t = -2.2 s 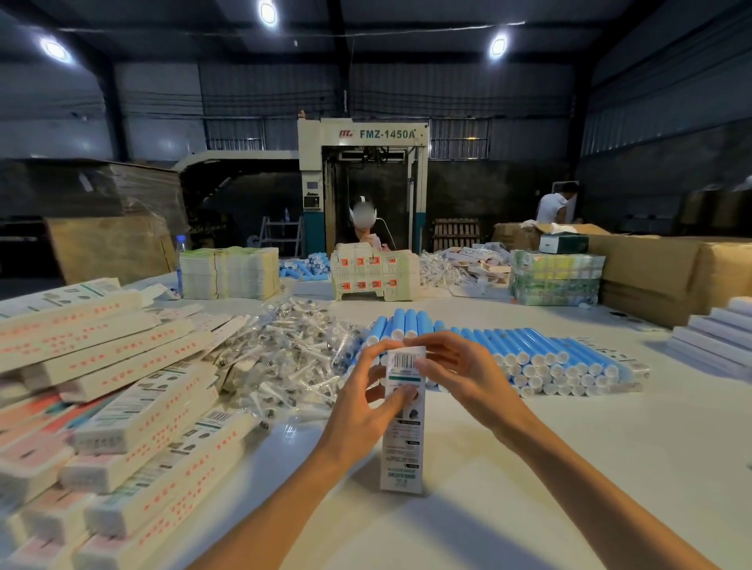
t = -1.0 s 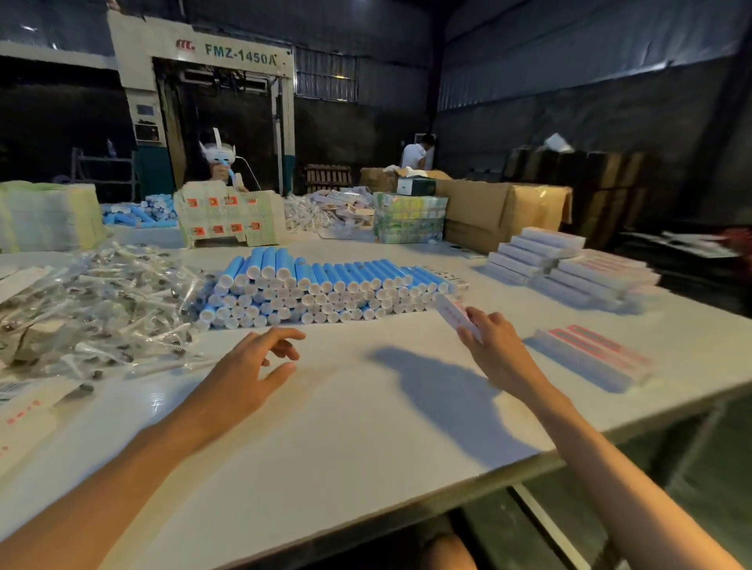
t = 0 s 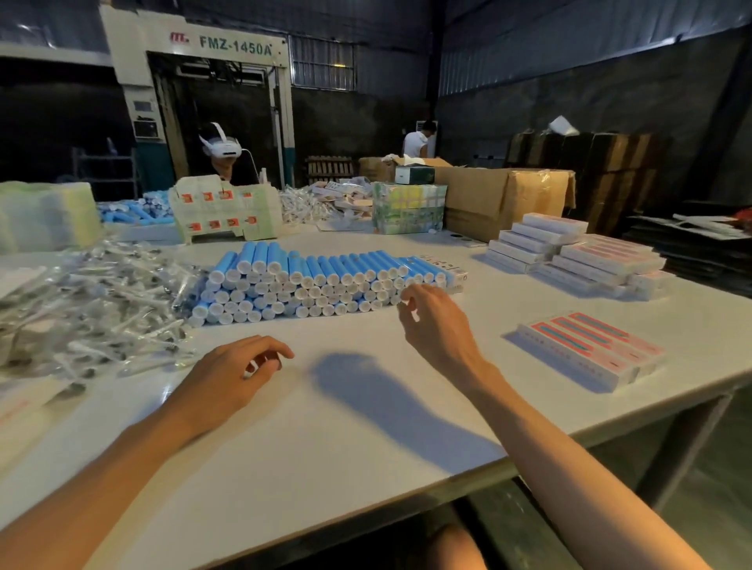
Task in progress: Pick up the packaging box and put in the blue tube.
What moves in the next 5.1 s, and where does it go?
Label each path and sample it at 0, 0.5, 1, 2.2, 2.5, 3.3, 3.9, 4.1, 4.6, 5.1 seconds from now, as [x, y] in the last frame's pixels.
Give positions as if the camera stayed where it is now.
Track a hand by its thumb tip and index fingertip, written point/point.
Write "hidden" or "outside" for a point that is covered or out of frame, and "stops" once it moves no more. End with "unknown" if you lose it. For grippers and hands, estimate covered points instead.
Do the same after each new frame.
white and pink packaging box: outside outside outside [157, 332] [174, 330] [205, 339] [157, 332] [134, 337] [178, 332] [204, 336]
blue tube: hidden hidden hidden [281, 258] [277, 251] [227, 218] hidden hidden hidden hidden
plastic-wrapped brush head: hidden [202, 356] [202, 356] [202, 356] [202, 356] [202, 356] [202, 356] [211, 332] [234, 268] [189, 229]
left hand: [276, 365]/[290, 361] [172, 364]/[189, 350] [26, 418]/outside [155, 316]/[165, 305] [179, 313]/[179, 300] [223, 324]/[214, 301] [165, 311]/[160, 304] [137, 311]/[129, 308] [191, 321]/[176, 308] [220, 326]/[210, 308]
right hand: [405, 304]/[404, 305] [248, 343]/[249, 344] [250, 353]/[241, 353] [271, 248]/[274, 247] [269, 246]/[288, 235] [219, 210]/[235, 197] [214, 273]/[201, 268] [204, 347]/[202, 334] [250, 275]/[252, 269] [208, 247]/[201, 215]

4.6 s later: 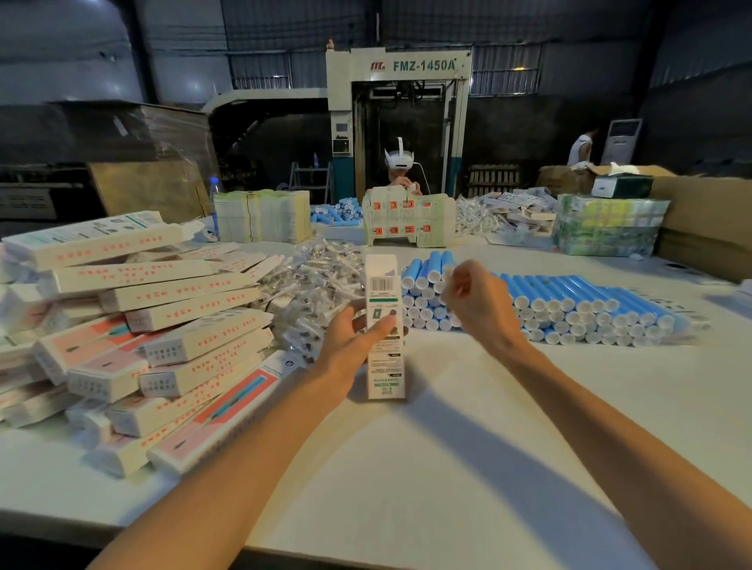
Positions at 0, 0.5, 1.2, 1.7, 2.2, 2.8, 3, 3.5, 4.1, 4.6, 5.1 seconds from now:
white and pink packaging box: [384, 331] [413, 342] [416, 340] [424, 347] [410, 346] [412, 344] [411, 344] [411, 345] [417, 342] [412, 351] [410, 345]
plastic-wrapped brush head: [448, 282] [425, 242] hidden hidden hidden hidden hidden hidden hidden hidden hidden
left hand: [392, 322]/[379, 307] [421, 334]/[410, 314] [419, 328]/[390, 276] [429, 332]/[410, 282] [425, 333]/[405, 278] [425, 335]/[397, 272] [425, 338]/[397, 270] [431, 352]/[405, 278] [439, 347]/[409, 287] [405, 288]/[407, 286] [376, 288]/[383, 279]
right hand: [448, 287]/[451, 283] [422, 258]/[420, 228] [424, 317]/[431, 276] [437, 288]/[434, 276] [431, 272]/[425, 270] [421, 276]/[419, 279] [420, 278]/[417, 280] [424, 283]/[414, 282] [419, 295]/[415, 280] [417, 297]/[412, 289] [407, 328]/[389, 324]

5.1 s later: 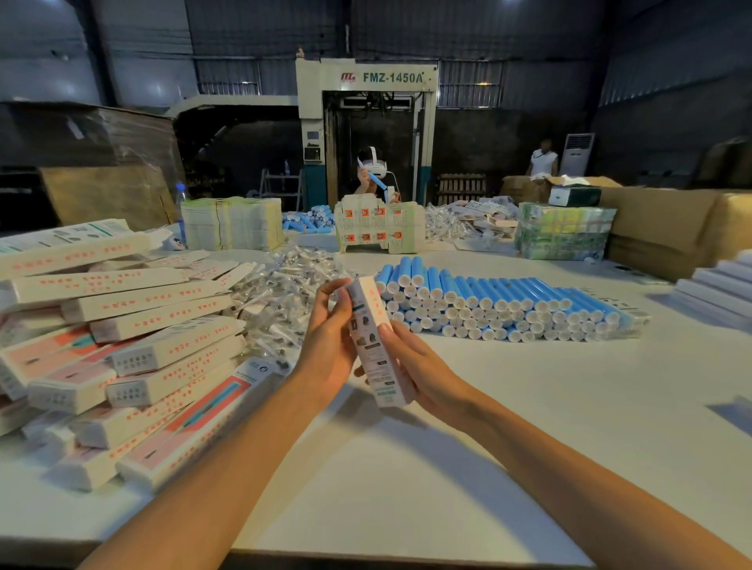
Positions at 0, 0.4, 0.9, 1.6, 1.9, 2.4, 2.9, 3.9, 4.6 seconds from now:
white and pink packaging box: [380, 342] [485, 340] outside outside outside hidden hidden hidden hidden
white and pink packaging box: [200, 421] [200, 421] [200, 421] [200, 421] [200, 421] [205, 427] [334, 337] [363, 329] [372, 333]
blue tube: hidden hidden hidden hidden hidden hidden hidden [451, 284] [406, 205]
left hand: [348, 292]/[355, 283] [388, 355]/[403, 340] [406, 380]/[422, 382] [402, 383]/[417, 391] [373, 375]/[385, 367] [261, 393]/[231, 381] [334, 290]/[329, 312] [373, 319]/[369, 305] [388, 321]/[378, 306]
right hand: [379, 329]/[362, 326] [485, 345]/[483, 332] [748, 440]/outside [595, 354]/[598, 352] [422, 342]/[426, 352] [405, 376]/[398, 380] [449, 287]/[442, 287] [451, 285]/[452, 281] [413, 198]/[411, 188]

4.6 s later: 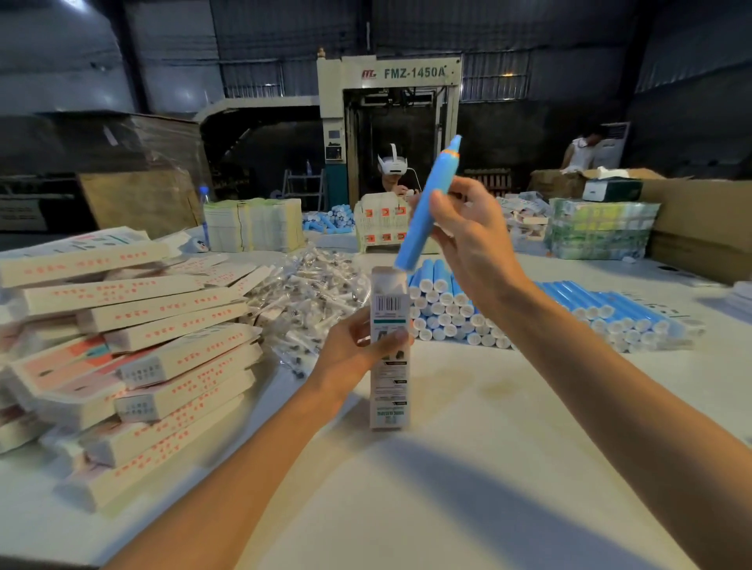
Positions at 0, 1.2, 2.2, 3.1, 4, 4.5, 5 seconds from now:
white and pink packaging box: [389, 353] [344, 343] [357, 342] [398, 368] [433, 358] [425, 365] [426, 363]
plastic-wrapped brush head: hidden hidden [439, 296] [391, 287] hidden hidden hidden
left hand: [408, 333]/[398, 315] [362, 314]/[337, 280] [377, 325]/[342, 290] [421, 337]/[379, 291] [445, 334]/[419, 290] [444, 348]/[418, 287] [444, 373]/[416, 295]
right hand: [435, 198]/[434, 187] [359, 280]/[344, 252] [441, 317]/[440, 277] [406, 292]/[398, 280] [451, 296]/[448, 292] [445, 289]/[434, 284] [434, 289]/[434, 287]

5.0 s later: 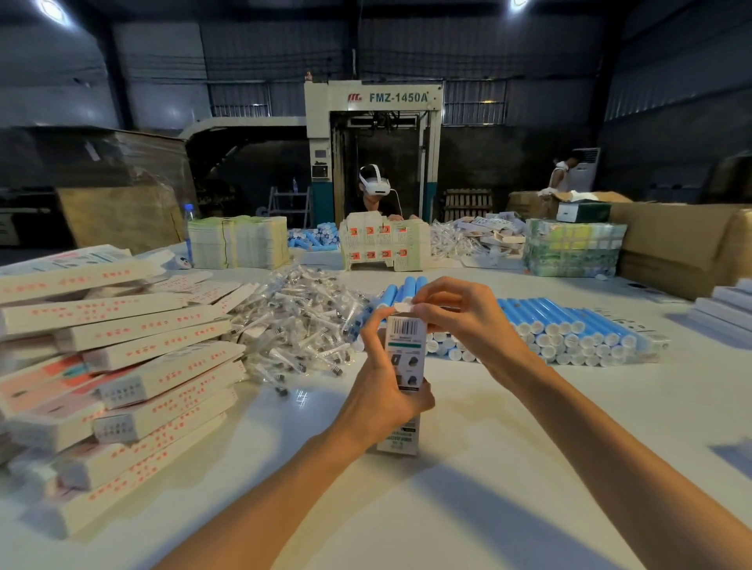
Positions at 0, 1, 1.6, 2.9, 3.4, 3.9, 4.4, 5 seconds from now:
white and pink packaging box: [404, 378] [395, 380] [395, 381] outside outside hidden hidden hidden
white and pink packaging box: [159, 347] [159, 347] [159, 347] [159, 347] [159, 347] [159, 347] [192, 357] [357, 360]
left hand: [424, 388]/[397, 312] [417, 388]/[395, 315] [409, 366]/[370, 309] [442, 421]/[460, 423] [411, 407]/[435, 402] [261, 344]/[249, 322] [228, 372]/[209, 322] [383, 337]/[365, 329]
right hand: [414, 306]/[414, 305] [412, 339]/[401, 316] [408, 342]/[397, 328] outside [457, 367]/[454, 371] [408, 375]/[401, 378] [405, 378]/[395, 380] [440, 297]/[437, 286]

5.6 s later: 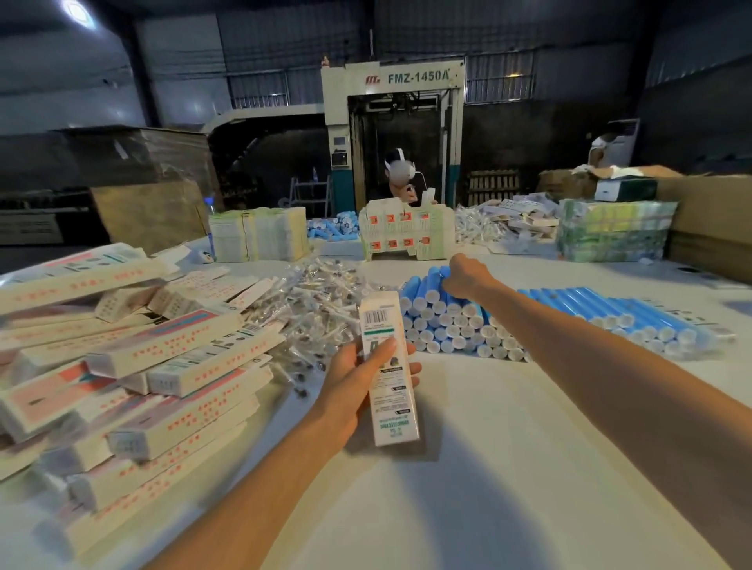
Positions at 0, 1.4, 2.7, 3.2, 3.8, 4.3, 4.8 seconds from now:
white and pink packaging box: [389, 370] [361, 381] [387, 384] [405, 395] [400, 399] [400, 406] [387, 410]
plastic-wrapped brush head: hidden hidden [442, 256] [402, 282] hidden hidden hidden
left hand: [394, 344]/[392, 334] [385, 335]/[377, 322] [408, 351]/[390, 333] [417, 359]/[405, 334] [412, 355]/[377, 299] [419, 358]/[393, 310] [419, 358]/[392, 305]
right hand: [452, 281]/[458, 271] [380, 297]/[373, 275] [436, 263]/[450, 224] [395, 287]/[397, 268] [413, 335]/[413, 297] [424, 306]/[417, 301] [408, 299]/[403, 300]

